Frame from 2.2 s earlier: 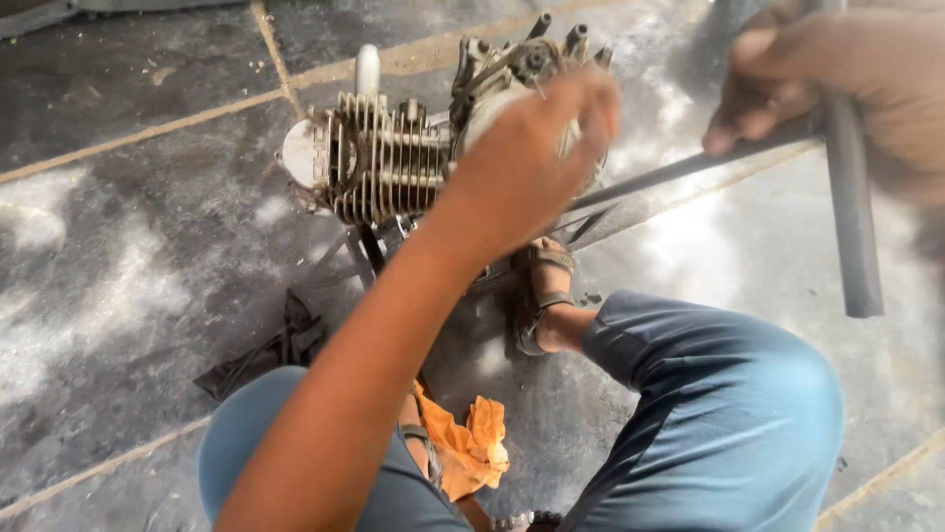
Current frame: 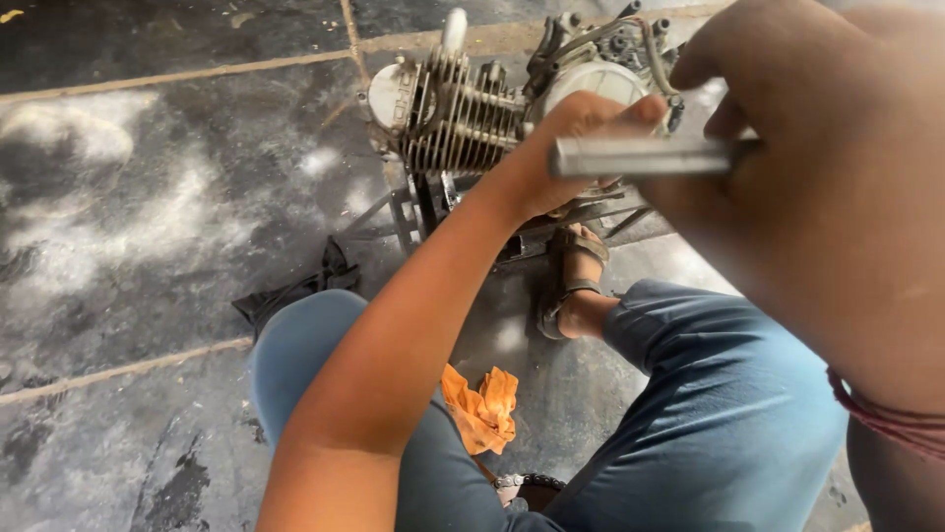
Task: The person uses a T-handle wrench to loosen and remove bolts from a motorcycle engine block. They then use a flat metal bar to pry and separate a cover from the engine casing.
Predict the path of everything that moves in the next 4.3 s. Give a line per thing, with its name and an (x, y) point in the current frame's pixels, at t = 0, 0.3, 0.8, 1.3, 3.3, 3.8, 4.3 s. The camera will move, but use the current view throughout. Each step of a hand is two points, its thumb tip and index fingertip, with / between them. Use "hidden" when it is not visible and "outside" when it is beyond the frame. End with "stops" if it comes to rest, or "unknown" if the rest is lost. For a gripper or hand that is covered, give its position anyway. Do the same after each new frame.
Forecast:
metal T-handle wrench: (657, 157) (607, 60) (585, 127) (614, 132) (673, 89) (678, 69) (702, 73)
left hand: (649, 118)/(619, 172) (604, 85)/(582, 151) (590, 86)/(577, 151) (624, 92)/(601, 158) (720, 116)/(627, 139) (710, 97)/(636, 117) (718, 110)/(635, 132)
right hand: (691, 105)/(738, 89) (620, 71)/(666, 79) (682, 117)/(680, 93) (678, 124)/(691, 93) (643, 120)/(679, 78) (629, 102)/(674, 48) (673, 102)/(733, 46)

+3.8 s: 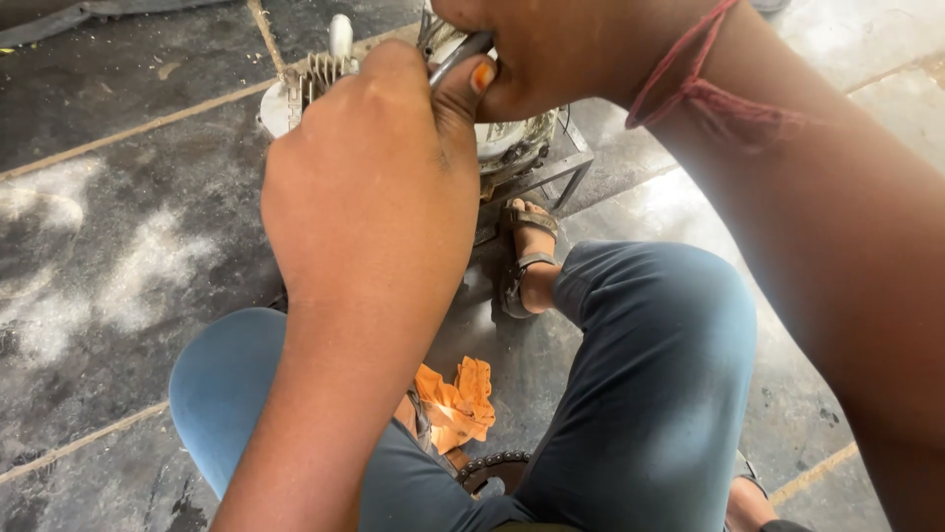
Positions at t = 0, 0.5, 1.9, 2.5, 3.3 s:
metal T-handle wrench: (465, 53) (472, 53) (457, 62) (444, 52) (494, 12)
left hand: (463, 76)/(411, 109) (476, 87)/(416, 123) (492, 33)/(423, 99) outside/(437, 89) (477, 64)/(422, 152)
right hand: (456, 91)/(482, 31) (476, 84)/(504, 21) (502, 70)/(512, 22) (489, 43)/outside outside

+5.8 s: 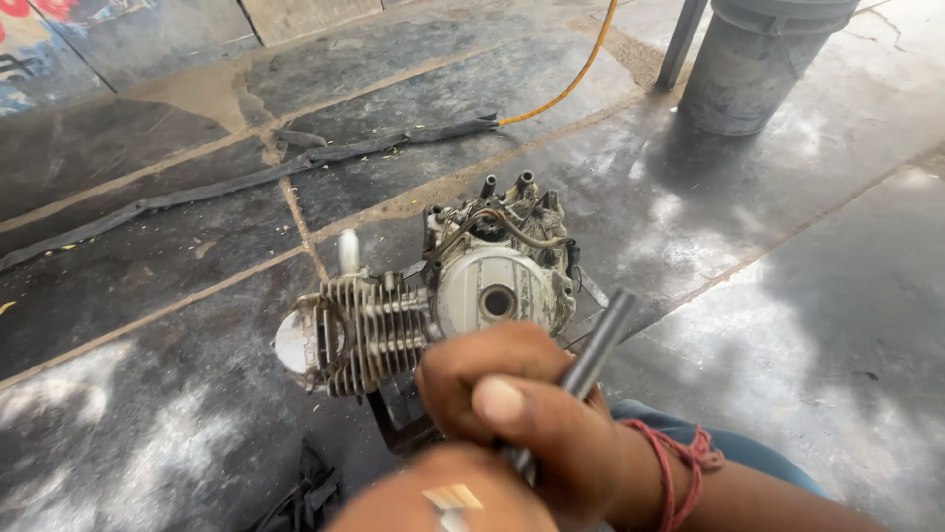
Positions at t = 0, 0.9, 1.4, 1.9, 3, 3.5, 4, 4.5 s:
metal T-handle wrench: (573, 384) (527, 332) (576, 358) hidden (504, 309) (511, 296) (483, 276) (462, 318)
left hand: outside/(611, 514) (569, 408)/(514, 436) (536, 405)/(497, 500) unknown
right hand: (505, 390)/(518, 428) (483, 121)/(497, 177) (494, 142)/(563, 178) (367, 218)/(453, 220) (562, 361)/(514, 247) (541, 314)/(507, 176) (530, 304)/(573, 238) (450, 326)/(425, 277)

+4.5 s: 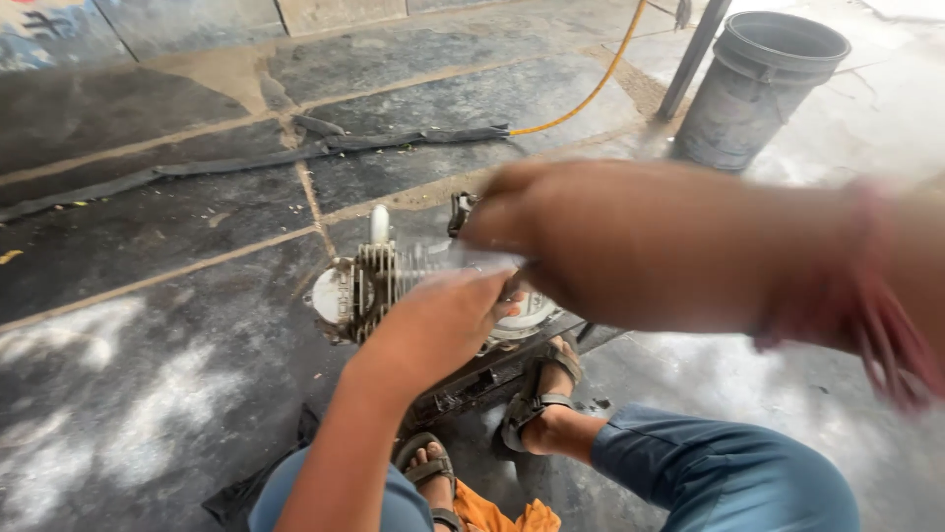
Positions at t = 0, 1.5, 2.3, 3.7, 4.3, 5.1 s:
metal T-handle wrench: (517, 275) (534, 113) (505, 116) (603, 96) (546, 130) hidden
left hand: (514, 298)/(501, 281) (533, 145)/(539, 132) (528, 163)/(530, 146) (442, 199)/(442, 197) (450, 203)/(450, 201) (481, 228)/(484, 219)
right hand: (531, 263)/(509, 230) (502, 28)/(530, 31) (478, 67)/(523, 70) (680, 30)/(687, 30) (587, 26)/(606, 55) unknown

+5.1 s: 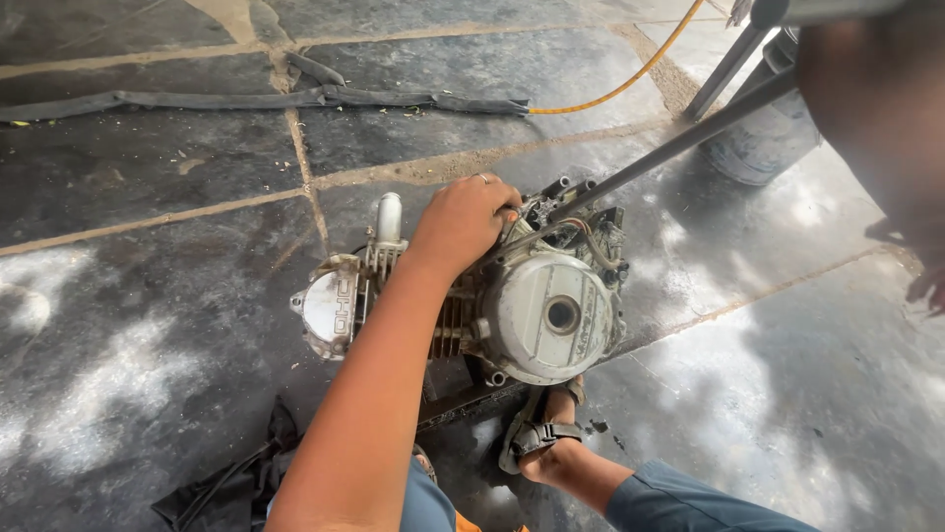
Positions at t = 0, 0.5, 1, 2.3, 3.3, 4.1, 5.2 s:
metal T-handle wrench: hidden hidden hidden (758, 156) (738, 140) (723, 141) (880, 86)
left hand: (512, 216)/(515, 204) (521, 211)/(507, 197) (520, 213)/(514, 202) (519, 210)/(500, 205) (519, 210)/(499, 202) (534, 193)/(512, 190) (880, 7)/(742, 72)

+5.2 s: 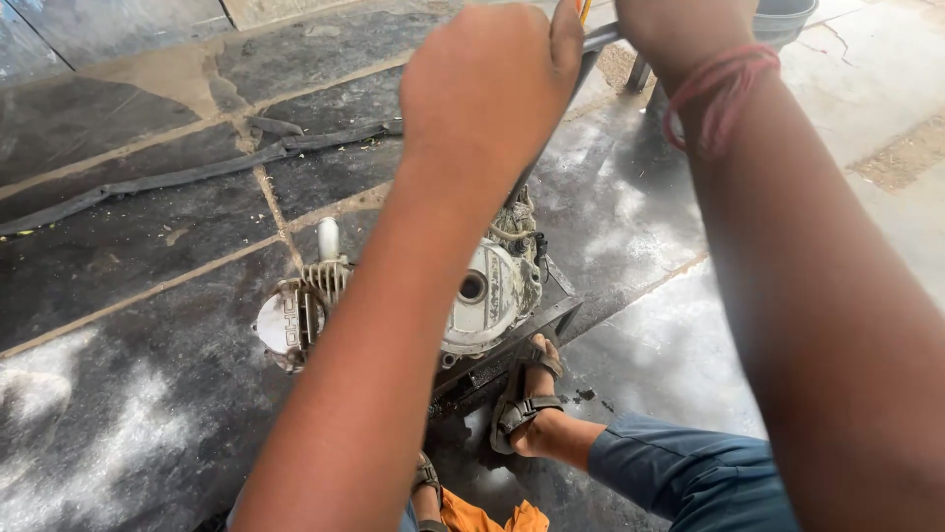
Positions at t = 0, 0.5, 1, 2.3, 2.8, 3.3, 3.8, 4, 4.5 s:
metal T-handle wrench: (585, 66) (597, 86) (565, 45) (566, 61) (530, 110) (559, 83) (567, 63) (565, 71) (554, 100)
left hand: (571, 6)/(513, 75) (632, 108)/(568, 143) (600, 59)/(547, 16) (561, 113)/(539, 103) (535, 170)/(532, 130) (552, 146)/(560, 129) (539, 135)/(534, 124) (544, 156)/(547, 137) (535, 151)/(526, 133)

